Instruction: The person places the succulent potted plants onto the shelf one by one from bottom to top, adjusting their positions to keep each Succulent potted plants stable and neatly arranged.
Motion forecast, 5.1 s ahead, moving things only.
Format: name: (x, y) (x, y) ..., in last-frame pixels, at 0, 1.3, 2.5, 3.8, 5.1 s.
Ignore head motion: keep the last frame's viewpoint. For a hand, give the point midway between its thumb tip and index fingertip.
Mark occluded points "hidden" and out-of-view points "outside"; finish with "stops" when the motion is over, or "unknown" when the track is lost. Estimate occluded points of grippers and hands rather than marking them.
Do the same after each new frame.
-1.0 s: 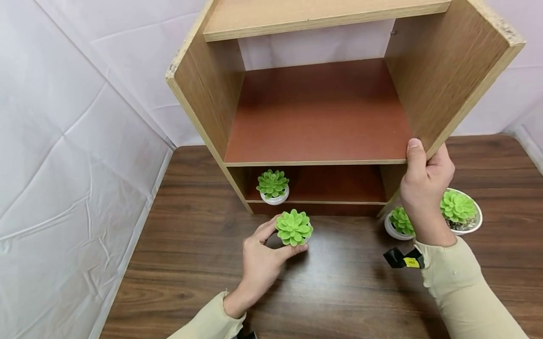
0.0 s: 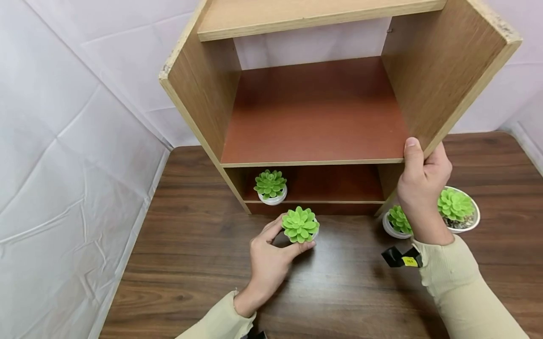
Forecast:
small green succulent in white pot: (300, 226) (307, 218) (311, 212) (325, 205) (332, 193)
left hand: (305, 225) (310, 218) (316, 212) (327, 205) (337, 194)

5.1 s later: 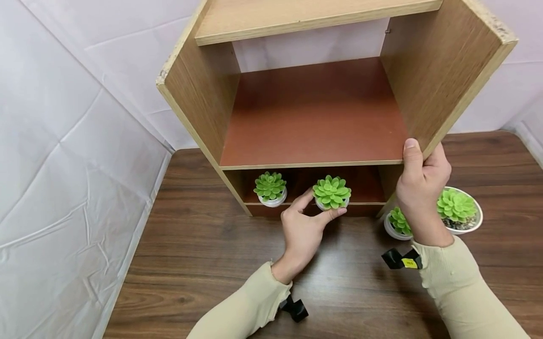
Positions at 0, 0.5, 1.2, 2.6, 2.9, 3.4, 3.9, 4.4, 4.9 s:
small green succulent in white pot: (332, 194) (335, 191) (336, 185) stops
left hand: (337, 195) (337, 193) (339, 188) (337, 186) stops

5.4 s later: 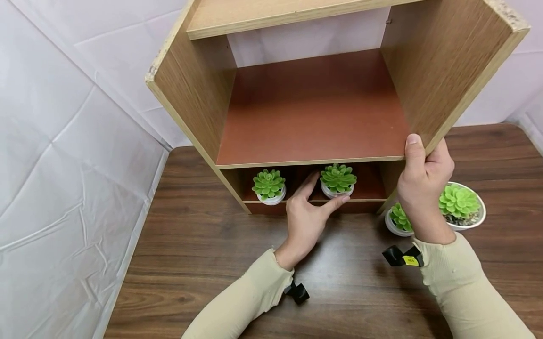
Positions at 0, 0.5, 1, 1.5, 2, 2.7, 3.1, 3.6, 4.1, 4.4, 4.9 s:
left hand: (333, 182) (332, 185) (331, 187) (329, 188) (326, 193) (320, 192) (317, 194) (314, 197) (309, 200) (306, 201) (297, 204)

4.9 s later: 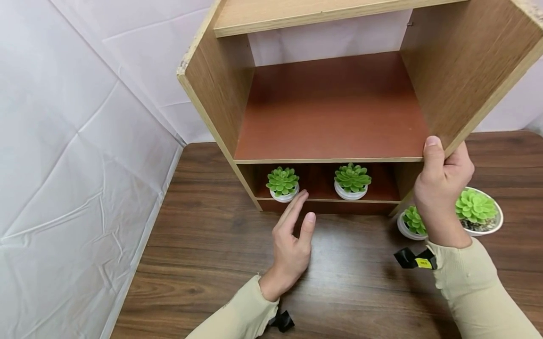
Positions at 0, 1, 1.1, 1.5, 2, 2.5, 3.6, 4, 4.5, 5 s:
left hand: (311, 202) (301, 205) (298, 204) (292, 204) (281, 205) (276, 205) (259, 201) (254, 199) (247, 195) (243, 190)

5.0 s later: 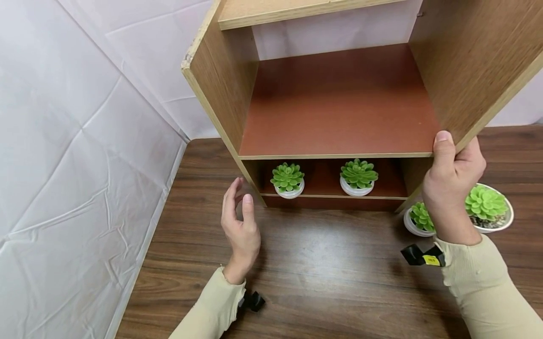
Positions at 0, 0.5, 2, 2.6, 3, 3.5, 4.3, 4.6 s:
left hand: (248, 186) (244, 178) (235, 159) (234, 154) (236, 148) (236, 137) (240, 130) (240, 129)

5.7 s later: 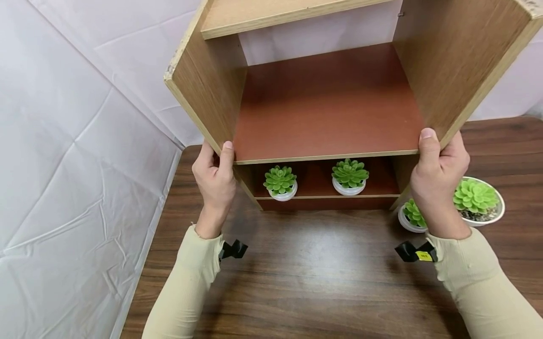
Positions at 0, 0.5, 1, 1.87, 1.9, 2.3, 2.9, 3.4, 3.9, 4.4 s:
right hand: (420, 130) (421, 127) (422, 125) (424, 123) (424, 123) (424, 122) (429, 123) (436, 125) (445, 129) (456, 133)

